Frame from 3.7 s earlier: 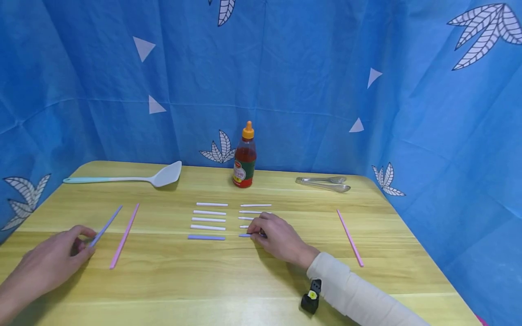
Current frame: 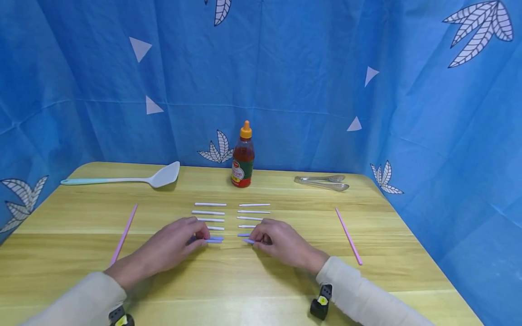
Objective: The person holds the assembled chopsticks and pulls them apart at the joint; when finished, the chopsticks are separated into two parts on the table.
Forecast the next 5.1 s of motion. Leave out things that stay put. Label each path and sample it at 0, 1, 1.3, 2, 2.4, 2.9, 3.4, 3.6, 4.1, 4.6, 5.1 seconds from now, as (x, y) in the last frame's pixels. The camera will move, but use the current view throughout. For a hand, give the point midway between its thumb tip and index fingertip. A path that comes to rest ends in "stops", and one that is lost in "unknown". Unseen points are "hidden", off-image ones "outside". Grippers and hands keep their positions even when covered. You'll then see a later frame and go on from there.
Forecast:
purple chopstick, thick half: (206, 241) (208, 252) stops
pink chopstick, thick half: (117, 251) (118, 247) (118, 246) (112, 246) (149, 241) (197, 246) (212, 241) (213, 240) (213, 239) (194, 232) (178, 245)
pink chopstick, tip half: (131, 218) (131, 218) (131, 219) (144, 222) (182, 226) (231, 241) (241, 242) (242, 241) (243, 239) (264, 229) (274, 238)
left hand: (211, 240) (164, 238) (136, 245) (119, 243) (154, 243) (202, 245) (219, 243) (225, 241) (225, 240) (205, 234) (188, 247)
right hand: (254, 243) (250, 244) (250, 243) (251, 242) (250, 231) (236, 233) (237, 241) (237, 240) (239, 240) (257, 233) (270, 238)

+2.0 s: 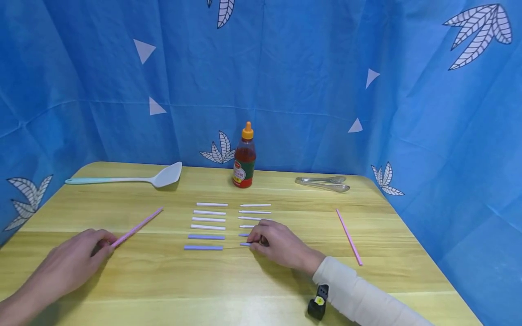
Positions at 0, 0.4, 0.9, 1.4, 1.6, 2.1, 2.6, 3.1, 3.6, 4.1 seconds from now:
pink chopstick, thick half: (115, 244) (152, 240) (199, 245) (214, 241) (215, 239) (215, 238) (196, 231) (180, 244) (202, 258) (206, 258)
pink chopstick, tip half: (147, 221) (184, 225) (233, 240) (243, 241) (243, 240) (245, 239) (265, 229) (275, 238) (260, 258) (256, 256)
left hand: (122, 241) (156, 242) (203, 244) (220, 242) (226, 240) (226, 239) (206, 234) (190, 246) (209, 257) (211, 258)
right hand: (252, 242) (251, 231) (237, 233) (238, 241) (238, 240) (240, 239) (258, 233) (271, 238) (257, 257) (253, 255)

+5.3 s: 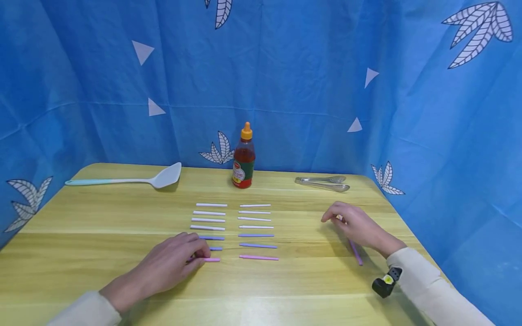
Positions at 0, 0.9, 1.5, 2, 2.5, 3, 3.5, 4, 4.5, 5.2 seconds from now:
second pink chopstick, thick half: (356, 253) (329, 231) (290, 225) (236, 245) (221, 246) (217, 243) (216, 245) (175, 237) (187, 259) (197, 271)
second pink chopstick, tip half: hidden (354, 229) (319, 228) (266, 240) (254, 243) (251, 243) (251, 244) (289, 235) (270, 262) (253, 268)
left hand: (211, 259) (211, 258) (213, 254) (223, 243) (229, 245) (230, 243) (229, 245) (194, 238) (200, 259) (208, 270)
right hand: (327, 221) (343, 229) (311, 228) (267, 239) (247, 242) (243, 244) (244, 245) (279, 238) (265, 260) (253, 268)

